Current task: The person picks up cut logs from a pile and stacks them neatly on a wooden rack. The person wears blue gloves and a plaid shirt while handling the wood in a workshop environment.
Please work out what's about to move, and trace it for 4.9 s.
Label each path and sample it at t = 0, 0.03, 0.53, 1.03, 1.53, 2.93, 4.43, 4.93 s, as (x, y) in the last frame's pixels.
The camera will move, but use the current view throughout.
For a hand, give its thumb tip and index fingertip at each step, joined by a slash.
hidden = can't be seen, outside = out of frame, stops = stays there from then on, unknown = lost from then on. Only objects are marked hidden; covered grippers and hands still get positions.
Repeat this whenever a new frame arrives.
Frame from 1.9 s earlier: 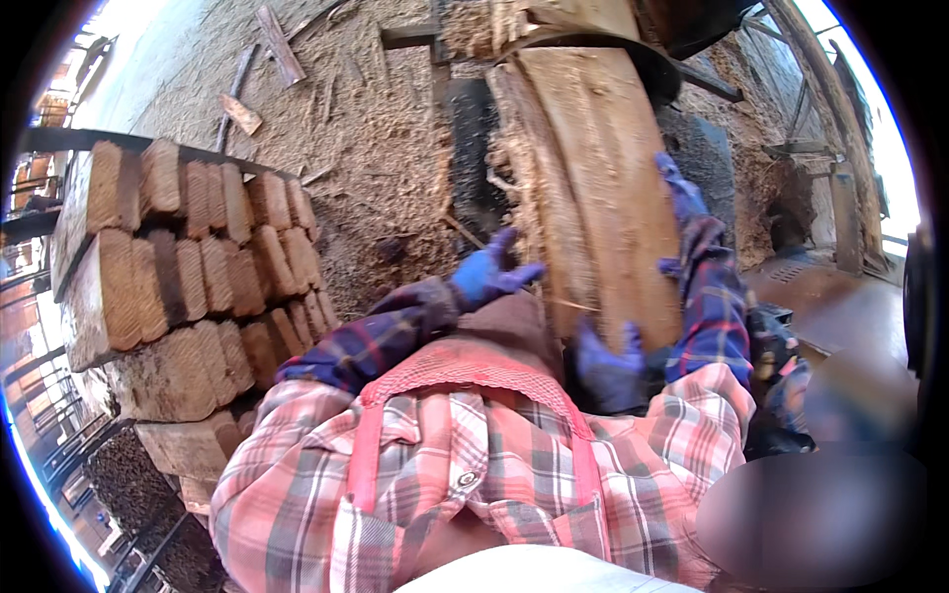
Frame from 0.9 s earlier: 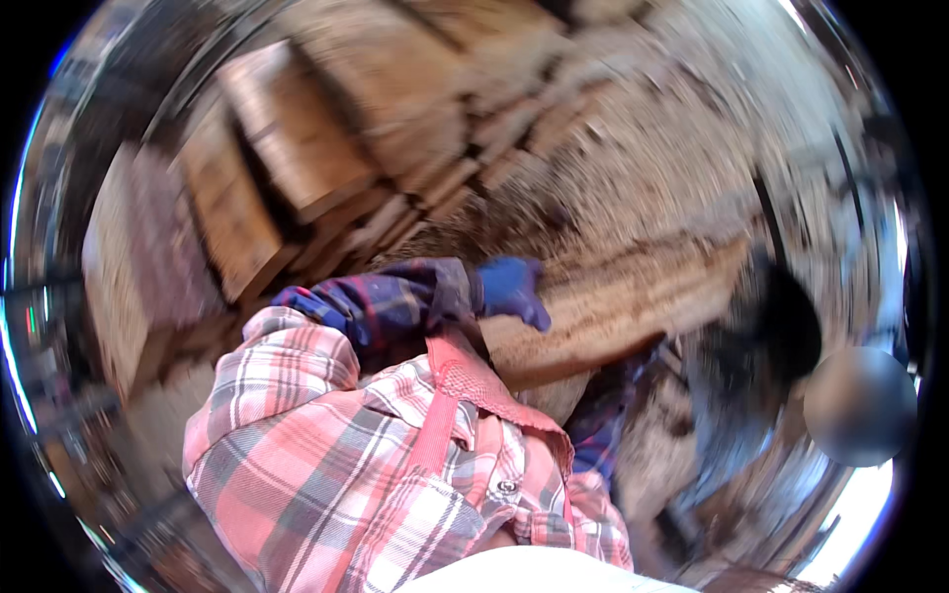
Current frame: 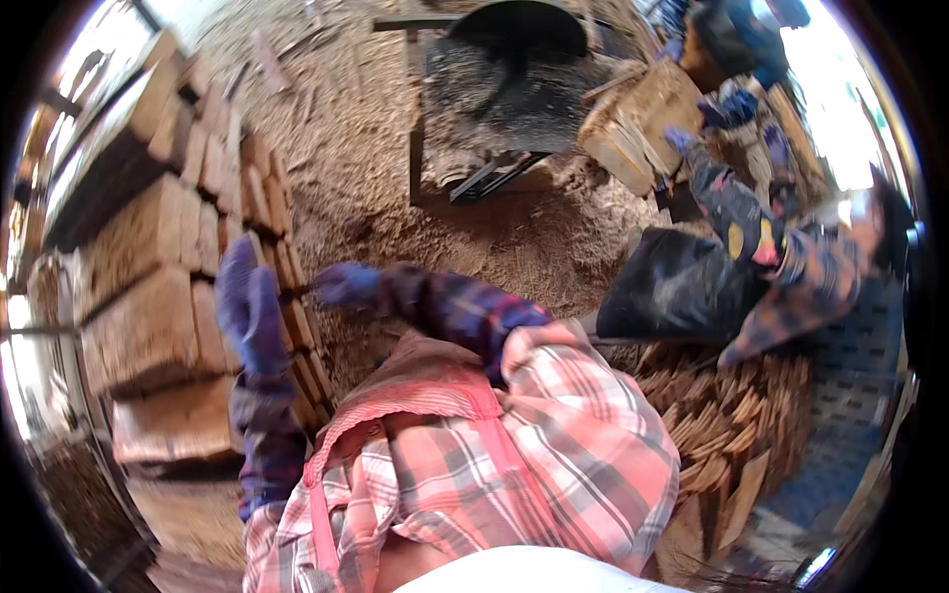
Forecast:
wide wooden plank: (630, 136) (630, 136) (662, 100) (536, 143) (144, 331) hidden hidden hidden
left hand: (261, 273)/(246, 245) (320, 240)/(308, 214) (611, 116)/(592, 114) (484, 219)/(458, 176) (236, 398)/(196, 419) (561, 160)/(561, 168) (506, 168)/(502, 178) (537, 150)/(537, 159)
right hand: (320, 299)/(318, 293) (368, 268)/(363, 262) (675, 177)/(662, 170) (609, 155)/(578, 159) (144, 157)/(140, 172) (609, 246)/(601, 248) (545, 167)/(537, 168) (574, 148)/(565, 151)

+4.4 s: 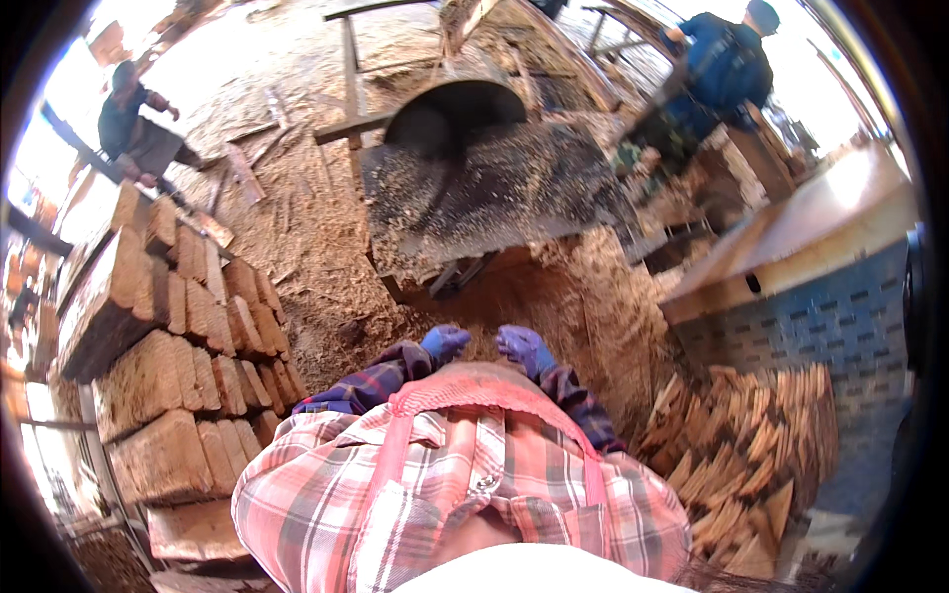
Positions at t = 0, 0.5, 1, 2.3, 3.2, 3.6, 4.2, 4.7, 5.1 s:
long dark bark strip: hidden (602, 167) (582, 130) (621, 277) (630, 295) (620, 307) (459, 297) (314, 131) (314, 131)
reddish bark-edged slab: hidden hidden (621, 171) (621, 171) (621, 171) (621, 171) (621, 171) (544, 192) (637, 394)
left hand: (465, 332)/(462, 341) (494, 319)/(496, 326) (560, 261)/(559, 267) (617, 310)/(614, 315) (620, 331)/(621, 338) (612, 341)/(618, 347) (500, 393)/(507, 382) (387, 245)/(389, 247) (634, 374)/(650, 363)
right hand: (504, 335)/(497, 329) (533, 320)/(525, 317) (588, 205)/(597, 195) (618, 502)/(647, 483) (612, 458)/(650, 429) (619, 466)/(652, 433) (553, 464)/(567, 439) (590, 255)/(576, 254) (613, 497)/(617, 496)

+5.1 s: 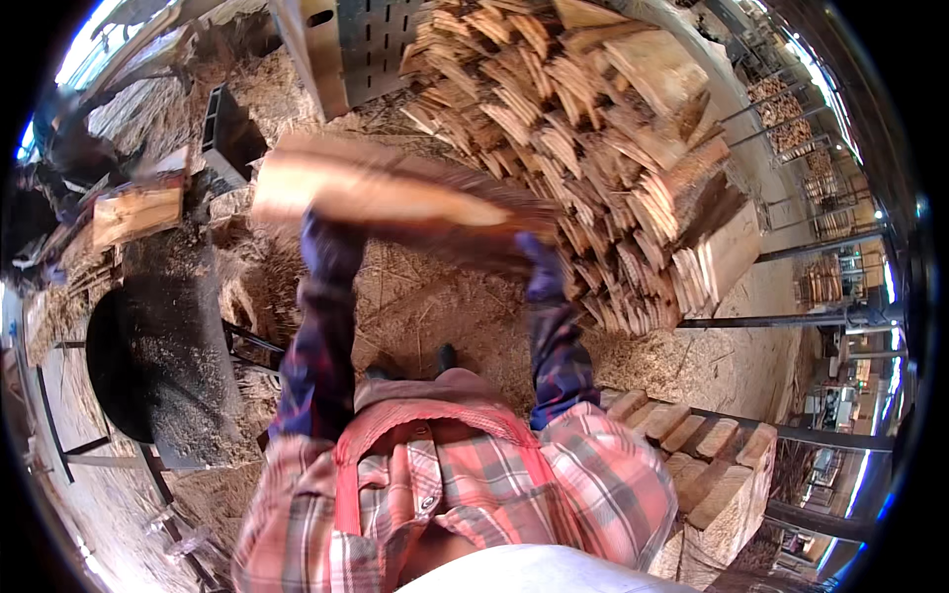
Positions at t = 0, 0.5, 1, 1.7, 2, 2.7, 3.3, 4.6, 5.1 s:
orange bark-edged slab: (138, 211) (138, 211) (144, 281) (748, 191) hidden hidden hidden hidden hidden
sawdust-covered wood slab: hidden hidden hidden hidden (122, 195) (165, 256) (259, 318) hidden hidden
light tan wood slab: hidden hidden hidden hidden hidden hidden hidden (89, 226) (156, 205)
left hand: (372, 209)/(365, 185) (269, 268)/(269, 263) (211, 334)/(234, 319) (635, 88)/(650, 96) (355, 243)/(363, 243) (228, 314)/(241, 306) (244, 348)/(264, 325) (192, 328)/(197, 325) (195, 241)/(196, 247)
right hand: (526, 241)/(529, 230) (447, 165)/(453, 157) (268, 253)/(264, 251) (732, 276)/(730, 263) (424, 209)/(417, 205) (183, 214)/(188, 194) (335, 308)/(342, 293) (233, 225)/(242, 229) (227, 175)/(231, 183)

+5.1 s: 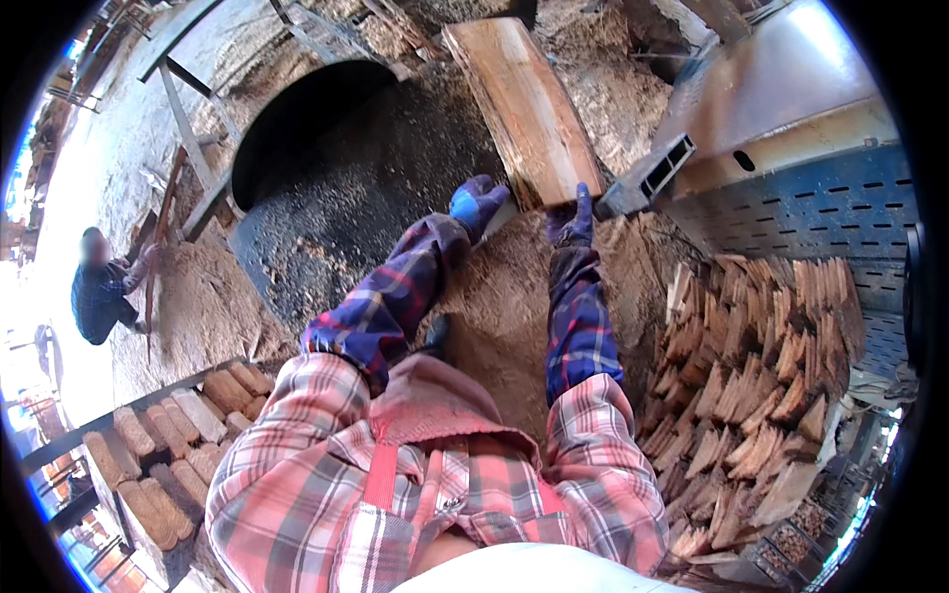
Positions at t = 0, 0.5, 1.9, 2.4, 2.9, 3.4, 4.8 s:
light tan wood slab: (522, 111) (537, 273) hidden hidden hidden hidden hidden
left hand: (501, 188)/(490, 180) (453, 310)/(466, 314) (444, 394)/(447, 394) (425, 336)/(424, 339) (412, 330)/(419, 320) (437, 247)/(446, 245) (355, 344)/(366, 339)
right hand: (587, 190)/(572, 185) (566, 347)/(569, 336) (454, 444)/(442, 427) (429, 386)/(423, 383) (411, 377)/(413, 379) (431, 319)/(419, 315) (391, 440)/(387, 431)

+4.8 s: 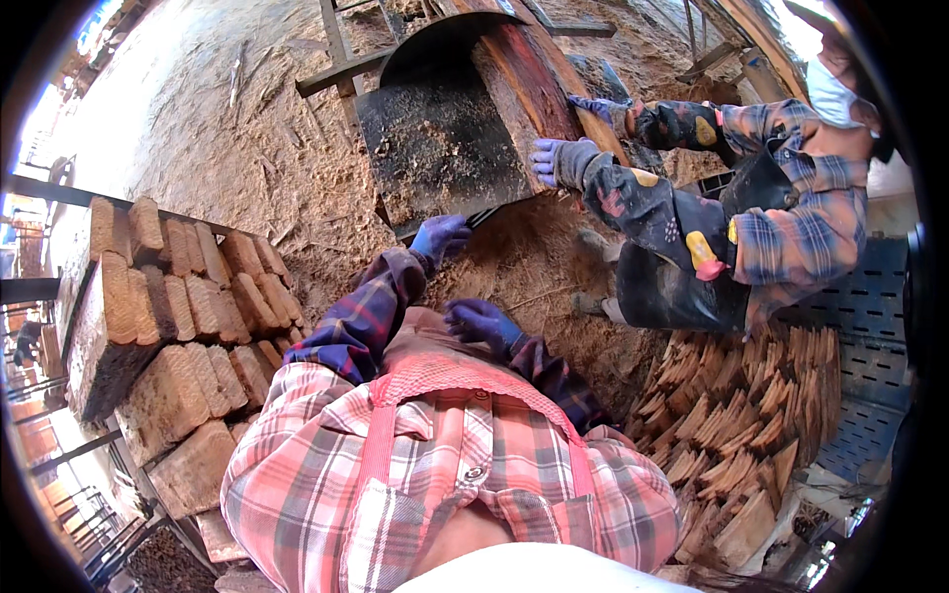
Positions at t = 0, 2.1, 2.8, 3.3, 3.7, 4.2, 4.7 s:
thick bark-edged plank: (512, 116) (495, 210) (211, 402) hidden hidden hidden (138, 460)
thick bark-edged plank: hidden hidden hidden hidden (455, 184) (490, 160) (380, 362)
left hand: (462, 216)/(467, 221) (468, 258)/(441, 235) (322, 498)/(264, 506) (253, 394)/(228, 374) (422, 299)/(421, 291) (502, 216)/(496, 221) (407, 427)/(362, 392)
right hand: (459, 309)/(449, 307) (543, 295)/(525, 294) (187, 375)/(169, 359) (365, 425)/(357, 394) (461, 379)/(457, 366) (515, 336)/(503, 332) (465, 249)/(450, 256)

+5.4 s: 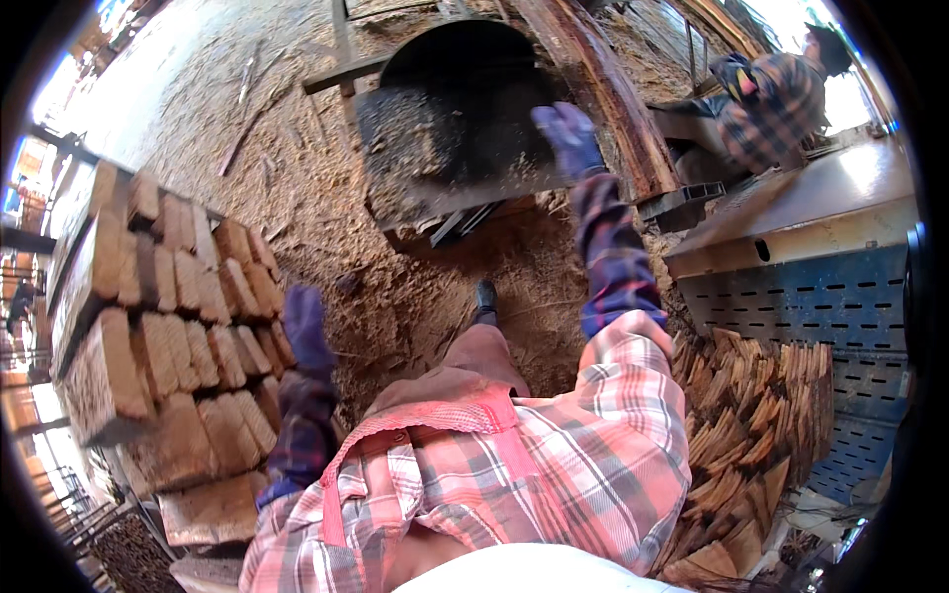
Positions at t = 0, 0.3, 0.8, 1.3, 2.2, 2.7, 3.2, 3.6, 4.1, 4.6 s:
red streaked bark slab: (615, 111) (601, 127) (552, 125) (432, 158) (794, 489) hidden hidden hidden hidden hidden
pinkish wooden plank: hidden hidden (517, 125) (385, 139) (444, 176) stops
golden bark-edged plank: hidden hidden hidden hidden hidden (609, 236) (600, 194) (613, 217) (531, 277) (203, 423)
left hand: (313, 305)/(298, 286) (546, 178)/(526, 164) (576, 185)/(527, 168) (428, 239)/(398, 201) (748, 390)/(752, 372) (540, 192)/(538, 189) (572, 199)/(577, 196) (597, 234)/(593, 234) (521, 419)/(473, 385) (291, 476)/(266, 475)
right hand: (542, 114)/(552, 104) (626, 111)/(625, 109) (575, 117)/(570, 121) (461, 195)/(466, 181) (774, 510)/(778, 502) (643, 282)/(624, 278) (641, 248)/(628, 233) (645, 262)/(617, 254) (553, 173)/(524, 179) (238, 339)/(193, 315)

